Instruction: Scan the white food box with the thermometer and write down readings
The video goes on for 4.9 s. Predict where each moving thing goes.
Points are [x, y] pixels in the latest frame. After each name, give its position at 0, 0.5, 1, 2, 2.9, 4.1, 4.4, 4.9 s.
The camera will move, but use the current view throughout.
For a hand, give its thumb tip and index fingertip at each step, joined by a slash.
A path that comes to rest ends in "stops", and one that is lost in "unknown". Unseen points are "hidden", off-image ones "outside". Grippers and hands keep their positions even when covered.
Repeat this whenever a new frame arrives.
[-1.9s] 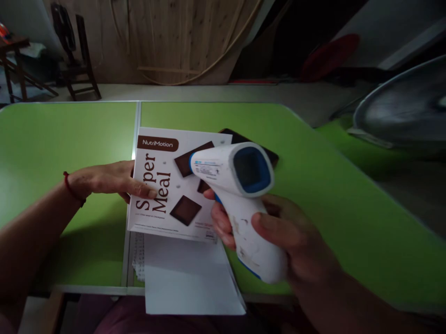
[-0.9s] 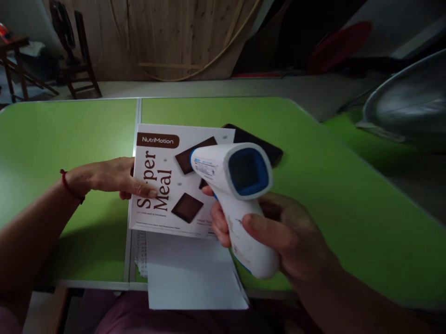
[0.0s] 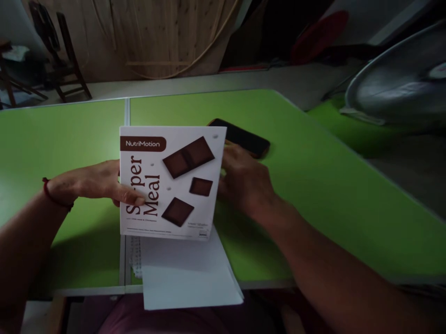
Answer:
white Super Meal food box: [170, 182] [133, 147] [110, 135] stops
white and blue infrared thermometer: [217, 178] [208, 167] stops
black pen: hidden [192, 199] [191, 199] [227, 183] stops
left hand: [147, 207]/[160, 196] [114, 179]/[131, 155] [105, 177]/[92, 161] [182, 273]/[175, 205] [182, 271]/[175, 205] stops
right hand: [200, 174]/[203, 169] [184, 196]/[185, 189] [193, 188]/[178, 180] [188, 183]/[190, 184] [185, 183]/[187, 186] [186, 183]/[188, 186] stops

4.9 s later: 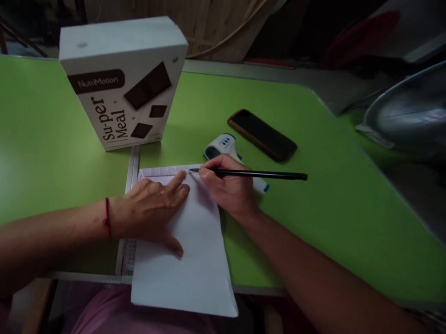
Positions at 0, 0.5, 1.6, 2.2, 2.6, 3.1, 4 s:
white Super Meal food box: [125, 86] [125, 86] [125, 86] [125, 86] [125, 86] [123, 87] [184, 150]
black pen: [249, 173] [251, 172] [250, 173] [215, 186] [201, 185] stops
left hand: [180, 258]/[182, 194] [180, 260]/[182, 194] [181, 258]/[182, 194] [182, 258]/[182, 194] [181, 259]/[180, 195] [105, 101]/[117, 83] [153, 167]/[166, 150]
right hand: [203, 168]/[203, 172] [206, 167]/[205, 171] [204, 167]/[204, 170] [212, 168]/[195, 161] [196, 182]/[191, 164] [190, 187]/[189, 170] [216, 164]/[228, 160]

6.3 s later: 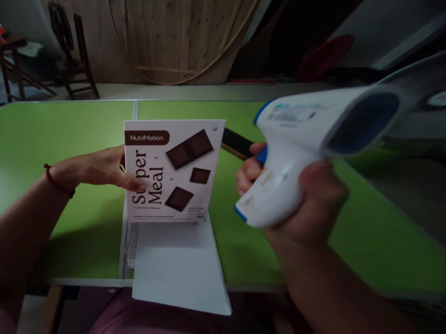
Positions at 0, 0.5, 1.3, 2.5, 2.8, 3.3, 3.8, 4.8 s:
white Super Meal food box: [171, 171] [150, 152] [119, 126] stops
white and blue infrared thermometer: [300, 148] [216, 200] [218, 166] stops
right hand: [282, 159]/[252, 158] [194, 173]/[207, 182] [202, 186]/[196, 180] [199, 179]/[200, 183] stops

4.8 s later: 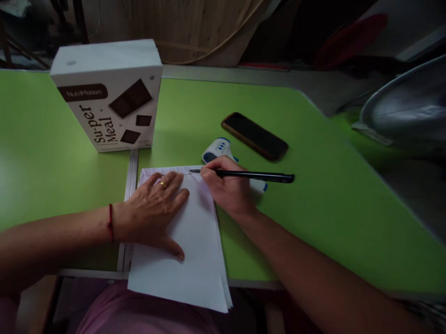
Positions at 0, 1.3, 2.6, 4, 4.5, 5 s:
white Super Meal food box: [111, 97] [111, 97] [111, 97] [111, 97] [112, 100] [131, 100]
black pen: [242, 174] [247, 172] [205, 187] [190, 200] stops
white paper notepad: [177, 236] [177, 236] [173, 233] [157, 239] [155, 245] [155, 245]
left hand: [181, 262]/[184, 196] [181, 261]/[184, 196] [158, 186]/[154, 166] [135, 173]/[126, 169] [92, 82]/[96, 69] [108, 124]/[114, 105]
right hand: [204, 169]/[206, 174] [208, 168]/[208, 173] [193, 187]/[190, 163] [186, 193]/[182, 175] [186, 190]/[180, 174] [181, 195]/[180, 178]

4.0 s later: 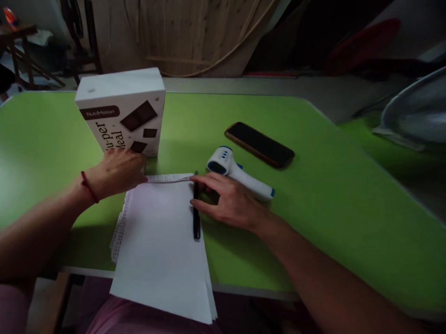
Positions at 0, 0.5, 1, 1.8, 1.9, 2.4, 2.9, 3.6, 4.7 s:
white Super Meal food box: [124, 115] [124, 116] [141, 116] [160, 156] [159, 156] [158, 157] [161, 157] stops
white and blue infrared thermometer: [235, 171] [235, 171] [235, 171] [230, 163] [229, 163] [204, 184] [199, 183] [201, 184] [250, 150]
left hand: [144, 179]/[135, 176] [110, 103]/[111, 90] [121, 136]/[126, 119] [150, 181]/[151, 157] [149, 181]/[151, 157] [145, 180]/[144, 149] [148, 180]/[150, 155] [147, 182]/[148, 155] [145, 182]/[149, 161]
right hand: [192, 199]/[188, 181] [193, 196]/[187, 180] [187, 201]/[186, 184] [222, 175]/[234, 166] [222, 173]/[229, 171] [196, 214]/[198, 212] [184, 200]/[190, 207] [185, 199]/[190, 207] [229, 161]/[233, 159]

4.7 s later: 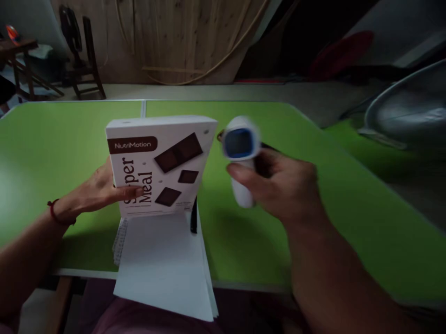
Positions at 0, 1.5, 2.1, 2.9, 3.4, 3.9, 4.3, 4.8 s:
white Super Meal food box: [160, 168] [161, 157] [122, 128] stops
white and blue infrared thermometer: [241, 160] [225, 166] stops
black pen: [194, 212] hidden [211, 179] [233, 169] [232, 172] [229, 177] stops
left hand: [145, 192]/[147, 171] [142, 191]/[148, 171] [117, 149]/[111, 146] [202, 232]/[188, 191] [203, 232]/[190, 193] stops

